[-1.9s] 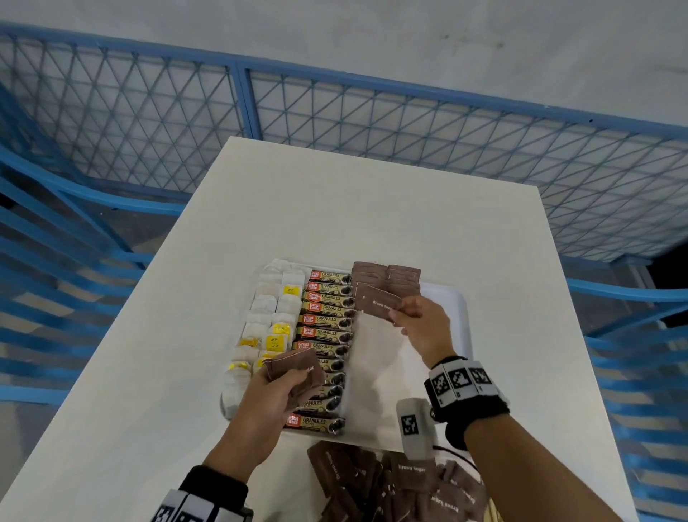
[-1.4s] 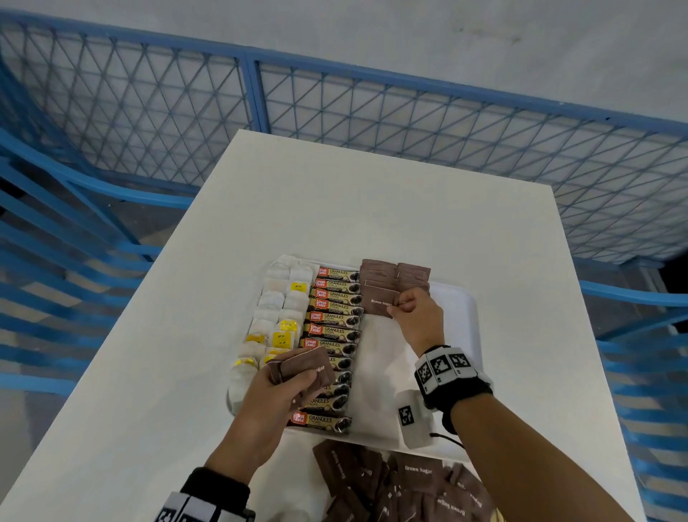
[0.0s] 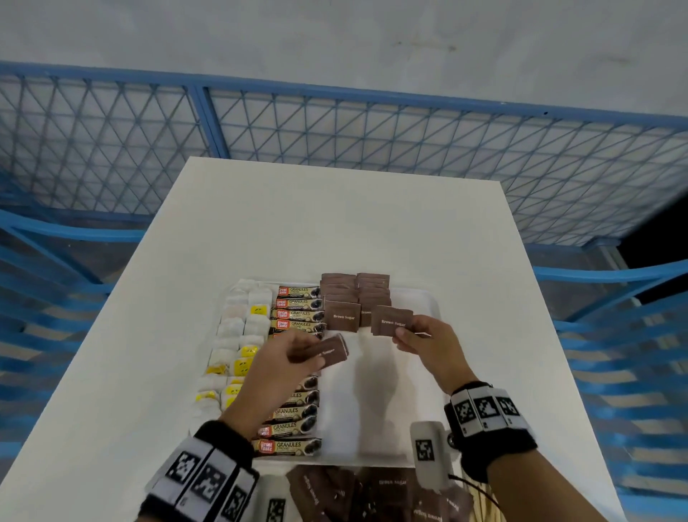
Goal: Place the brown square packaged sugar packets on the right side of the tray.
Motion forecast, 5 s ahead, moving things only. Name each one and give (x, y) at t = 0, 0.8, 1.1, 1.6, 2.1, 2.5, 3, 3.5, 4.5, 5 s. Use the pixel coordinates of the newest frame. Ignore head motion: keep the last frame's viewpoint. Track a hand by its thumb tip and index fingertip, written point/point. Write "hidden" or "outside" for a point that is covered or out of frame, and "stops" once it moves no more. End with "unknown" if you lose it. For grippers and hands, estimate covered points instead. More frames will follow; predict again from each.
brown sugar packet: (391, 321) (377, 317) stops
brown sugar packet: (329, 351) (342, 320) stops
bunch of brown sugar packets: hidden hidden hidden hidden hidden hidden outside outside (257, 514) outside
left hand: (320, 361)/(321, 345) (339, 318)/(334, 308) (337, 319)/(329, 301) (335, 446)/(339, 441) (312, 520)/(342, 462) (293, 506)/(312, 485) outside/(345, 501) (277, 519)/(299, 497) outside/(293, 504) (212, 519)/(229, 483)
right hand: (397, 331)/(396, 326) (383, 324)/(394, 314) (383, 322)/(396, 309) (409, 402)/(414, 402) outside/(410, 477) outside/(432, 508) outside/(344, 508) outside/(320, 478) (287, 503)/(287, 503) outside/(319, 491)

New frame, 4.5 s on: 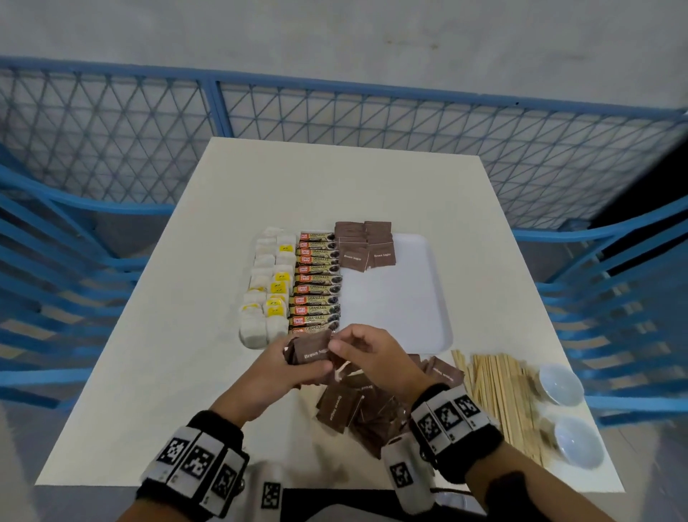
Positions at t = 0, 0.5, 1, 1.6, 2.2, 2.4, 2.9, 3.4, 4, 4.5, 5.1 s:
bunch of brown sugar packets: (310, 352) (258, 371) (307, 356) (289, 359) (258, 361) (266, 362) (300, 361) (303, 349) (349, 354) (326, 334) (275, 307)
brown sugar packet: hidden hidden hidden hidden hidden hidden hidden (332, 338) (384, 309) (358, 292) (354, 254)
left hand: (334, 369)/(335, 346) (272, 369)/(283, 346) (318, 364)/(311, 334) (311, 358)/(315, 335) (273, 366)/(288, 336) (293, 362)/(296, 334) (322, 356)/(329, 329) (329, 353)/(332, 326) (367, 368)/(373, 333) (343, 343)/(349, 321) (293, 298)/(296, 286)
right hand: (330, 346)/(330, 346) (336, 404)/(345, 371) (318, 364)/(323, 324) (304, 386)/(317, 328) (369, 389)/(358, 382) (368, 363)/(360, 352) (318, 352)/(326, 332) (339, 345)/(349, 341) (381, 322)/(376, 316) (358, 314)/(362, 309) (360, 268)/(368, 262)

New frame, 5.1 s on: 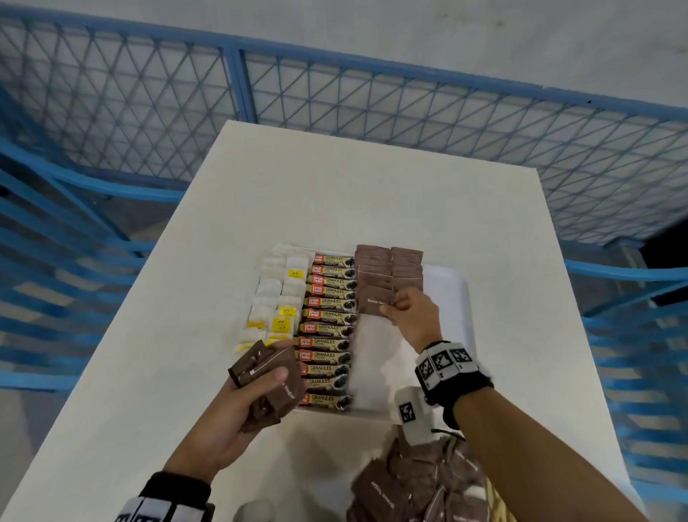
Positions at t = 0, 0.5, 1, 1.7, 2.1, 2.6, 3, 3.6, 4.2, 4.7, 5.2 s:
bunch of brown sugar packets: (268, 383) (292, 370) (295, 362) (297, 366) (299, 364) (306, 362) (303, 360) (293, 371) (301, 370) (302, 369) (298, 373)
brown sugar packet: (282, 384) (310, 364) (323, 358) (385, 315) (410, 298) stops
brown sugar packet: hidden hidden hidden (312, 359) (316, 358) (324, 355) (330, 353) (379, 311) (372, 304) stops
brown sugar packet: hidden hidden hidden hidden hidden hidden hidden hidden hidden (323, 361) (365, 363)
left hand: (290, 387)/(299, 344) (300, 373)/(313, 335) (322, 366)/(320, 330) (326, 366)/(323, 332) (313, 360)/(318, 332) (320, 359)/(327, 339) (325, 364)/(335, 342) (308, 362)/(315, 339) (317, 368)/(319, 342) (326, 366)/(329, 344) (311, 348)/(323, 340)
right hand: (380, 307)/(391, 303) (375, 299)/(393, 290) (333, 368)/(338, 361) (390, 331)/(388, 322) (416, 306)/(425, 302) (406, 298)/(421, 291) (330, 369)/(336, 361) (385, 324)/(387, 311) (378, 313)/(394, 296) (331, 352)/(329, 357) (372, 340)/(366, 350)

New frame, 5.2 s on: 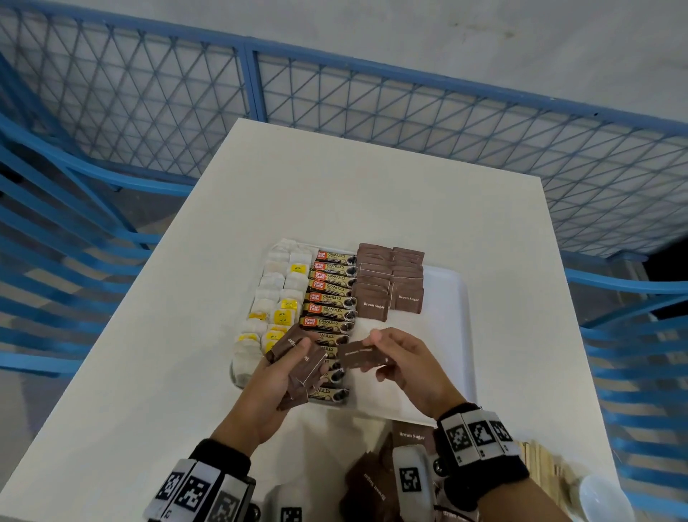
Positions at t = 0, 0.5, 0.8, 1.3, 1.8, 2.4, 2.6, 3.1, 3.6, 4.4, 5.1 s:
bunch of brown sugar packets: (297, 364) (298, 365) (297, 365) (312, 362) (298, 373) (305, 372) (297, 371) (303, 372) (309, 369) (297, 371) (289, 371)
brown sugar packet: (362, 354) (409, 302) (406, 301) (408, 301) (408, 301) (408, 301) (408, 301) hidden hidden hidden hidden
brown sugar packet: hidden hidden hidden (323, 351) (334, 345) (344, 367) (372, 349) (408, 310) stops
brown sugar packet: hidden hidden hidden hidden hidden hidden hidden hidden hidden (324, 365) (376, 323)
left hand: (310, 340)/(322, 333) (313, 346)/(323, 333) (309, 353)/(322, 335) (328, 359)/(329, 335) (312, 338)/(328, 344) (332, 372)/(334, 347) (317, 361)/(324, 342) (313, 369)/(319, 342) (322, 368)/(324, 351) (318, 355)/(325, 348) (300, 363)/(312, 354)
right hand: (371, 334)/(364, 344) (415, 310)/(419, 303) (410, 307)/(418, 303) (383, 305)/(385, 307) (341, 350)/(340, 344) (354, 371)/(351, 354) (380, 358)/(379, 353) (415, 315)/(418, 317) (391, 314)/(397, 315) (317, 379)/(321, 366) (383, 329)/(394, 316)

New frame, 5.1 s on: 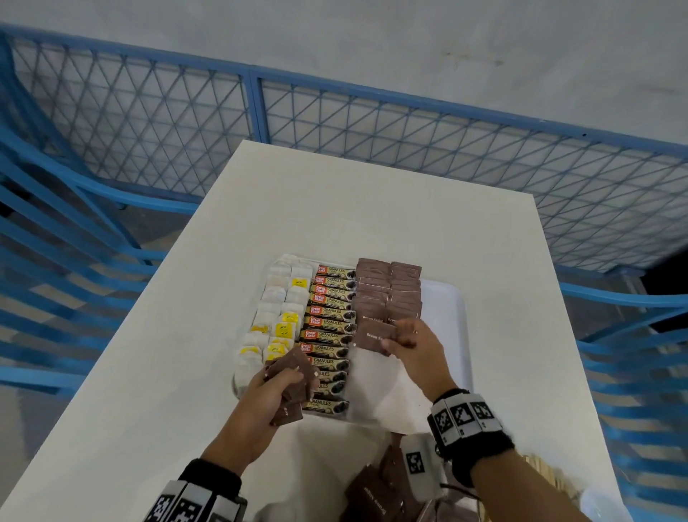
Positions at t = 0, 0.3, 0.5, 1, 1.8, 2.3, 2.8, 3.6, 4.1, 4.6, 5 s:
bunch of brown sugar packets: (290, 382) (293, 381) (295, 380) (302, 378) (298, 386) (301, 386) stops
brown sugar packet: hidden hidden hidden (318, 365) (409, 332) (403, 328) (404, 325) (404, 325) hidden hidden hidden
brown sugar packet: hidden hidden hidden hidden (303, 378) (308, 378) (317, 374) (375, 345) (405, 331) (400, 331) (400, 336)
brown sugar packet: hidden hidden hidden hidden hidden hidden hidden (312, 373) (319, 368) (331, 364) (340, 368)
left hand: (301, 374)/(313, 366) (304, 375)/(315, 363) (310, 378)/(312, 358) (327, 380)/(316, 358) (307, 380)/(317, 356) (310, 381)/(317, 358) (321, 379)/(321, 357) (317, 379)/(325, 362) (318, 375)/(323, 355) (318, 381)/(324, 353) (324, 379)/(324, 355)
right hand: (382, 341)/(392, 329) (382, 330)/(395, 313) (377, 327)/(392, 310) (337, 338)/(336, 348) (416, 339)/(420, 338) (400, 341)/(423, 316) (393, 337)/(424, 307) (381, 358)/(383, 356) (411, 341)/(419, 340) (390, 332)/(402, 329) (338, 374)/(340, 372)

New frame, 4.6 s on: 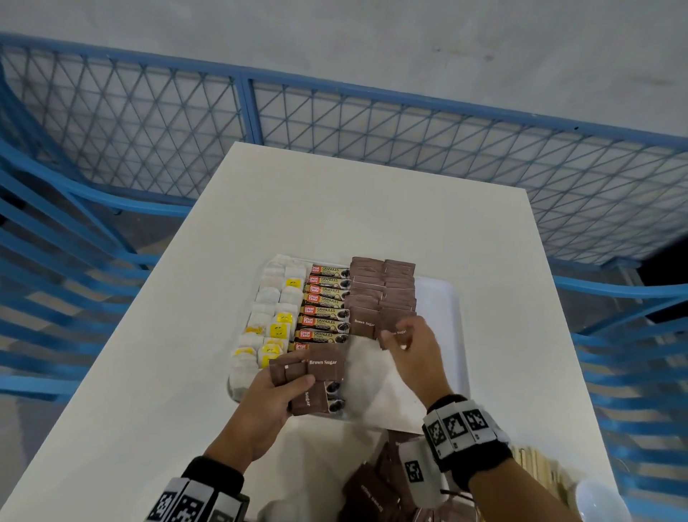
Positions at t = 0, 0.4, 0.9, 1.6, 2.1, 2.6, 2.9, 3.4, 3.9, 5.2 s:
bunch of brown sugar packets: (300, 380) (298, 382) (290, 379) (284, 383) (289, 382) (302, 378) (304, 370) hidden hidden hidden
brown sugar packet: (325, 363) (333, 367) (331, 371) (368, 330) (364, 330) (364, 330) (364, 330) (364, 330) (364, 330) hidden
brown sugar packet: hidden hidden hidden (290, 384) (296, 384) (314, 380) (328, 372) (380, 342) (404, 339) (402, 339)
brown sugar packet: hidden hidden hidden hidden hidden hidden hidden (321, 369) (351, 348) (368, 338)
left hand: (312, 380)/(318, 352) (318, 378)/(318, 354) (314, 374)/(308, 356) (292, 382)/(302, 356) (297, 382)/(304, 356) (315, 381)/(314, 350) (325, 368)/(326, 352) (328, 344)/(336, 346) (348, 353)/(354, 339) (356, 365)/(360, 344)
right hand: (384, 330)/(396, 326) (332, 372)/(334, 371) (338, 378)/(344, 377) (371, 335)/(383, 326) (389, 348)/(393, 329) (368, 334)/(376, 330) (329, 378)/(340, 368) (392, 347)/(398, 343) (415, 338)/(414, 331) (413, 347)/(415, 336)

